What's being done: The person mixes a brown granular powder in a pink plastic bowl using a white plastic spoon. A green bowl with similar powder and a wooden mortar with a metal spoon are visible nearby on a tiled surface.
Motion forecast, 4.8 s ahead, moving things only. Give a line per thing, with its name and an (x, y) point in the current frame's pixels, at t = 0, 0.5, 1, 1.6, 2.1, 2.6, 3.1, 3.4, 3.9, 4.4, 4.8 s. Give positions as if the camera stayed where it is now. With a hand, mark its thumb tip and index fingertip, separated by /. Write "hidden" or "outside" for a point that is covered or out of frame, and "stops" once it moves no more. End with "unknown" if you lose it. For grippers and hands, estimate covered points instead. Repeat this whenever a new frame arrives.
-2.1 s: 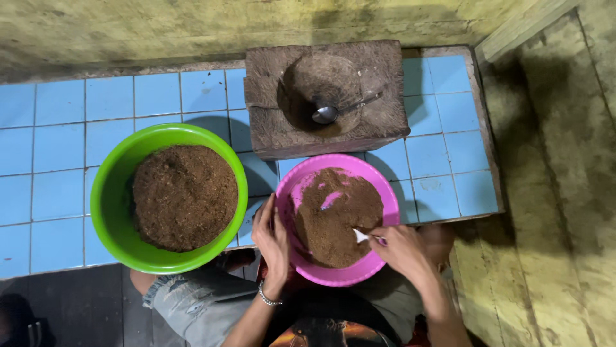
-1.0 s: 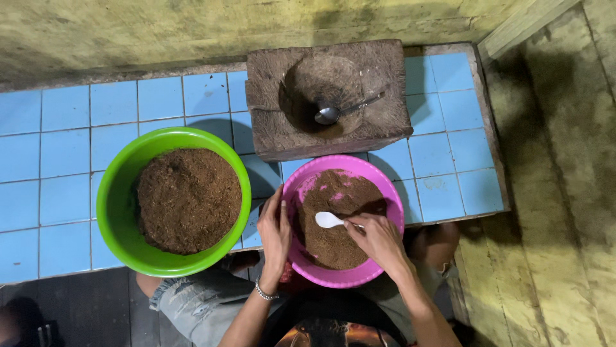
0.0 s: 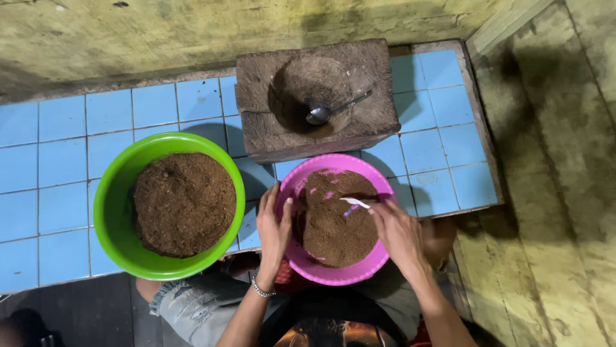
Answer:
white plastic spoon: (361, 203) (375, 196) (345, 225) (383, 218) (349, 225) (357, 252) (361, 213) (346, 222) (334, 220) (353, 218) (338, 226)
left hand: (287, 199)/(276, 180) (276, 221)/(268, 198) (273, 209)/(261, 191) (274, 208)/(272, 187) (272, 219)/(266, 203) (272, 209)/(269, 189) stops
right hand: (371, 213)/(366, 211) (381, 207)/(380, 208) (350, 230)/(347, 231) (388, 223)/(394, 227) (348, 231)/(348, 231) (362, 253)/(366, 260) (368, 221)/(370, 223) (358, 231)/(362, 232) (341, 226)/(343, 229) (364, 228)/(364, 229) (351, 231)/(352, 236)

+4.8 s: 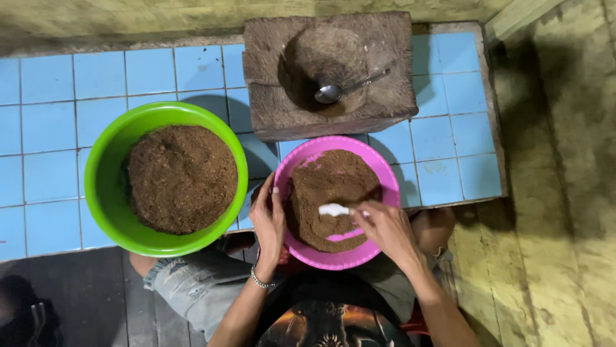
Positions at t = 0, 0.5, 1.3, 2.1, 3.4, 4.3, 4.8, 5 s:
white plastic spoon: (343, 210) (343, 214) (369, 172) (355, 171) (365, 189) (379, 178) (346, 181) (318, 176)
right hand: (356, 216)/(357, 221) (356, 221)/(359, 226) (383, 188)/(377, 185) (365, 184)/(360, 181) (367, 199)/(366, 201) (385, 191)/(384, 190) (359, 194)/(354, 192) (328, 183)/(322, 181)

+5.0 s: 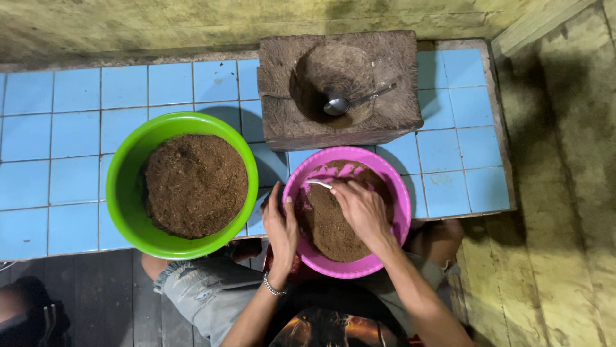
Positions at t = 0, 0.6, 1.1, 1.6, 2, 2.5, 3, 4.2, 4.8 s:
white plastic spoon: (325, 185) (332, 180) (348, 198) (366, 200) (372, 234) (383, 209) (365, 237) (381, 201) (356, 215)
left hand: (287, 198)/(278, 181) (287, 199)/(285, 184) (284, 201)/(279, 182) (296, 215)/(277, 196) (295, 189)/(300, 164) (285, 215)/(274, 196) (287, 186)/(295, 166) (291, 190)/(295, 177) (286, 199)/(289, 184)
right hand: (335, 192)/(329, 190) (343, 190)/(340, 188) (360, 209)/(355, 208) (377, 210)/(373, 206) (376, 244)/(376, 244) (391, 215)/(393, 220) (367, 240)/(372, 245) (390, 212)/(391, 215) (366, 224)/(367, 227)

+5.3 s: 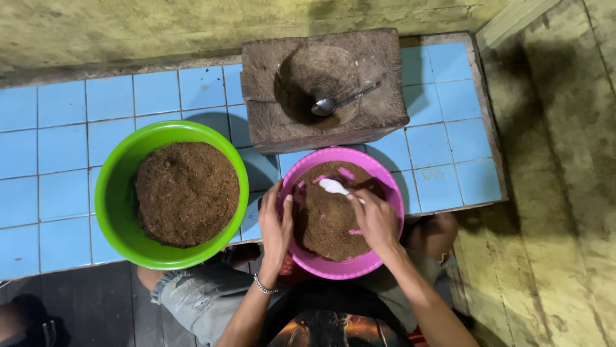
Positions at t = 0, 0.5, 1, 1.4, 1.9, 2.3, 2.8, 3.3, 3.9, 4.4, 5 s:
white plastic spoon: (342, 190) (352, 222) (372, 212) (387, 194) (361, 210) (352, 197) (354, 180) (371, 184) (384, 220) (345, 200) (342, 194)
pink plastic bowl: (341, 213) (339, 211) (339, 212) (333, 211) (334, 213) (334, 213) (334, 213) (335, 213) (328, 213) stops
left hand: (288, 196)/(282, 179) (283, 215)/(272, 196) (288, 185)/(294, 163) (279, 227)/(269, 202) (281, 188)/(274, 168) (276, 200)/(273, 178) (279, 221)/(267, 201) (278, 195)/(281, 176) (272, 231)/(263, 215) (267, 221)/(257, 209) (272, 211)/(265, 191)
right hand: (349, 200)/(350, 200) (362, 225)/(363, 229) (382, 222)/(384, 222) (395, 200)/(398, 204) (376, 221)/(370, 223) (363, 210)/(360, 208) (367, 188)/(363, 185) (380, 195)/(380, 195) (396, 225)/(396, 226) (359, 213)/(358, 208) (350, 202)/(348, 203)

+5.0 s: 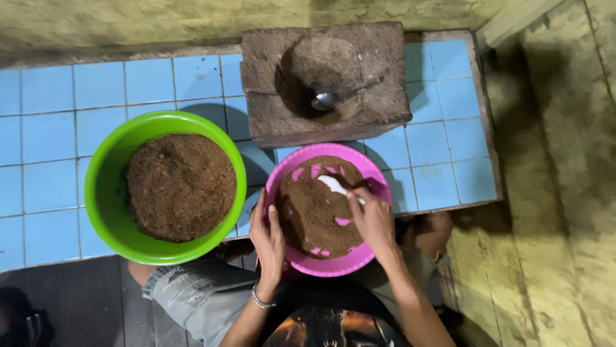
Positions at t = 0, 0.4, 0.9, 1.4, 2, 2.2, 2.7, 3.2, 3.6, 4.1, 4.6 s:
white plastic spoon: (341, 190) (360, 184) (358, 208) (338, 180) (350, 163) (311, 184) (304, 181) (320, 182) (340, 174) (378, 174) (358, 207)
left hand: (269, 206)/(263, 186) (270, 226)/(256, 207) (275, 193)/(266, 171) (271, 198)/(269, 173) (271, 197)/(268, 174) (271, 196)/(269, 174) (268, 194)/(269, 174) (270, 198)/(270, 175) (268, 200)/(269, 178) (273, 219)/(266, 201) (277, 192)/(276, 174)
right hand: (349, 198)/(346, 200) (368, 196)/(365, 197) (368, 217)/(366, 217) (352, 192)/(347, 191) (356, 174)/(355, 172) (321, 189)/(318, 190) (318, 183)/(314, 184) (334, 191)/(331, 190) (352, 185)/(347, 184) (392, 183)/(391, 177) (373, 223)/(368, 214)

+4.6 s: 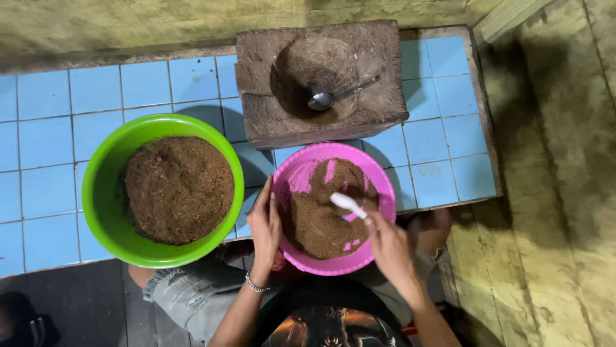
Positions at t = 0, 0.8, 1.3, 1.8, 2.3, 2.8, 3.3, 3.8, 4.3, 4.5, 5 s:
white plastic spoon: (354, 207) (353, 239) (350, 199) (354, 212) (337, 190) (359, 213) (321, 189) (331, 196) (340, 197) (312, 200) (345, 215)
right hand: (370, 223)/(365, 214) (362, 241)/(366, 250) (358, 211)/(354, 205) (367, 224)/(363, 223) (348, 202)/(344, 199) (371, 218)/(368, 217) (335, 196)/(332, 196) (346, 201)/(342, 204) (355, 206)/(352, 205) (326, 207)/(321, 208) (361, 221)/(357, 221)

